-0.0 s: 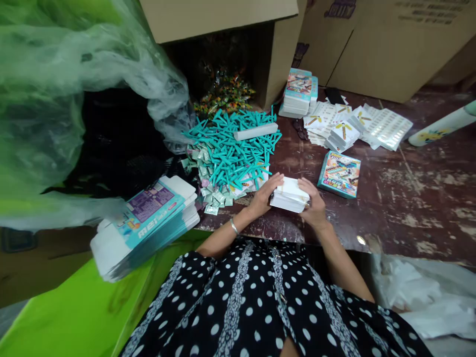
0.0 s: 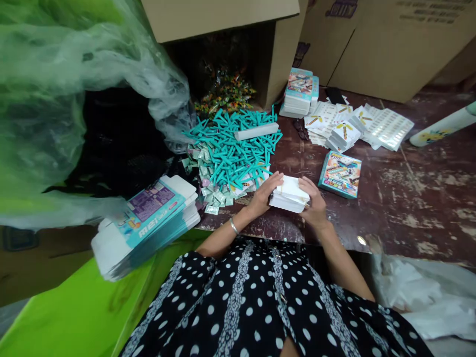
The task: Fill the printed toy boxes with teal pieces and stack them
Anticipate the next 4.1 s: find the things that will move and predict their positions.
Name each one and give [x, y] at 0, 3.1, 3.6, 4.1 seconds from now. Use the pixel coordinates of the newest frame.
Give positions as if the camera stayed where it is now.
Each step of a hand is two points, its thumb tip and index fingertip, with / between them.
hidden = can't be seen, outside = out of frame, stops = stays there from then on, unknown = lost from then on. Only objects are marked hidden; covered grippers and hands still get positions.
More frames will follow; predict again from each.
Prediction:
stack of white sword-print cards: [289, 195] [283, 182] [281, 187] [275, 188]
left hand: [279, 196]/[285, 184] [284, 182]/[282, 179] [285, 186]/[273, 186] [318, 122]/[319, 117]

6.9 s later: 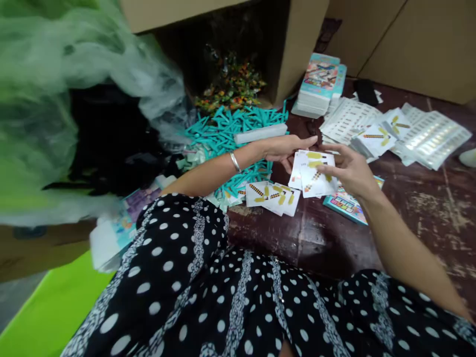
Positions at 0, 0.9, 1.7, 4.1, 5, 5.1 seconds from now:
stack of white sword-print cards: [273, 197] [273, 197] [273, 197] [273, 197] [253, 192] [246, 194]
white sword-print card: [318, 174] [232, 223] hidden hidden [232, 225] [232, 225]
white sword-print card: [302, 171] [229, 219] hidden hidden [223, 226] [223, 226]
black phone: [366, 92] hidden [370, 87] [322, 74] stops
small bunch of white cards: hidden hidden hidden hidden [257, 171] [248, 176]
left hand: [324, 145]/[309, 160] [232, 235]/[228, 227] [304, 171]/[301, 162] [306, 169]/[305, 157] [248, 167]/[248, 168] [236, 167]/[236, 172]
right hand: [315, 167]/[319, 150] [244, 223]/[239, 206] [370, 97]/[378, 92] unknown

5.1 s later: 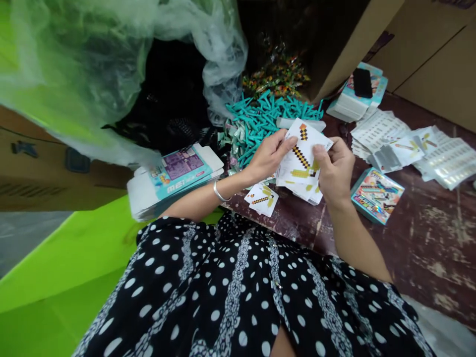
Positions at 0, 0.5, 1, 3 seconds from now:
stack of white sword-print cards: [302, 167] [301, 184] [310, 189] [313, 188]
small bunch of white cards: [306, 151] [260, 187] hidden [277, 191]
left hand: [301, 139]/[292, 147] [253, 194]/[251, 184] [285, 192]/[315, 174] [317, 181]/[308, 179]
right hand: [312, 144]/[311, 144] [326, 180]/[326, 179] [308, 206]/[326, 172] [312, 188]/[316, 194]

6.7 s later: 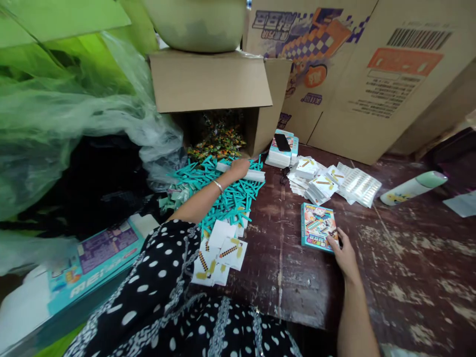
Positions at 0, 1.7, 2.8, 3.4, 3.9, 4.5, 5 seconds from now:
long white stack of paper slips: [242, 172] [294, 174] stops
teal and purple printed toy box: [93, 258] [93, 258] hidden [207, 353] [227, 287] [217, 311] [207, 326]
left hand: [251, 174]/[250, 170] [172, 297]/[171, 290] unknown
right hand: [329, 236]/[336, 229] [303, 259]/[304, 243] outside/[207, 288] outside [245, 287]/[257, 245] [236, 271]/[244, 268] [205, 294]/[206, 281]

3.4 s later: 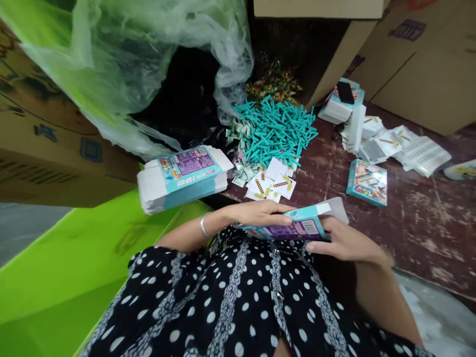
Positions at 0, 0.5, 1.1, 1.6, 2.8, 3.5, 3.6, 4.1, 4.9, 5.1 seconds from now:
teal and purple printed toy box: [292, 222] [296, 196] [276, 217] [275, 219] [280, 193] [235, 218] [236, 219] [240, 215] [252, 205] [247, 210]
left hand: [295, 222]/[300, 223] [280, 181]/[274, 168] [273, 185]/[265, 188] [271, 191]/[270, 188] [248, 182]/[245, 177] [243, 210]/[240, 206] [243, 207]/[239, 205] [247, 204]/[243, 201] [255, 194]/[249, 193] [253, 197]/[248, 196]
right hand: [304, 250]/[293, 238] [325, 190]/[338, 163] [297, 192]/[300, 194] [281, 195]/[275, 192] [309, 205]/[308, 201] [334, 283]/[305, 283] [330, 244]/[315, 253] [280, 183]/[289, 183] [282, 168]/[283, 174] [280, 157]/[277, 158]

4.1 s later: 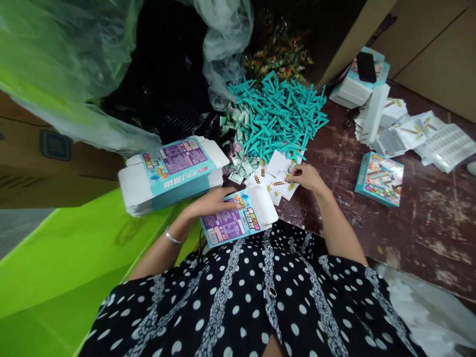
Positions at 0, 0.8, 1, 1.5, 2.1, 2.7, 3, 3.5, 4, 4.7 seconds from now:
teal and purple printed toy box: [237, 216] [250, 205] [244, 210] [238, 210] [234, 209] stops
small pink sachet: hidden hidden hidden [236, 148] [268, 154] [269, 157] [269, 158] [270, 160] [278, 143] [290, 140]
left hand: [243, 206]/[240, 200] [253, 195]/[246, 192] [250, 198]/[245, 194] [244, 196]/[237, 196] [237, 196]/[235, 195] stops
right hand: [282, 179]/[291, 178] [285, 164]/[286, 170] [282, 150]/[279, 152] [236, 146]/[240, 149] [259, 147]/[260, 149] [236, 132]/[239, 133] [231, 133]/[233, 131] [264, 151]/[268, 153] [263, 137]/[272, 139] [234, 134]/[238, 134]

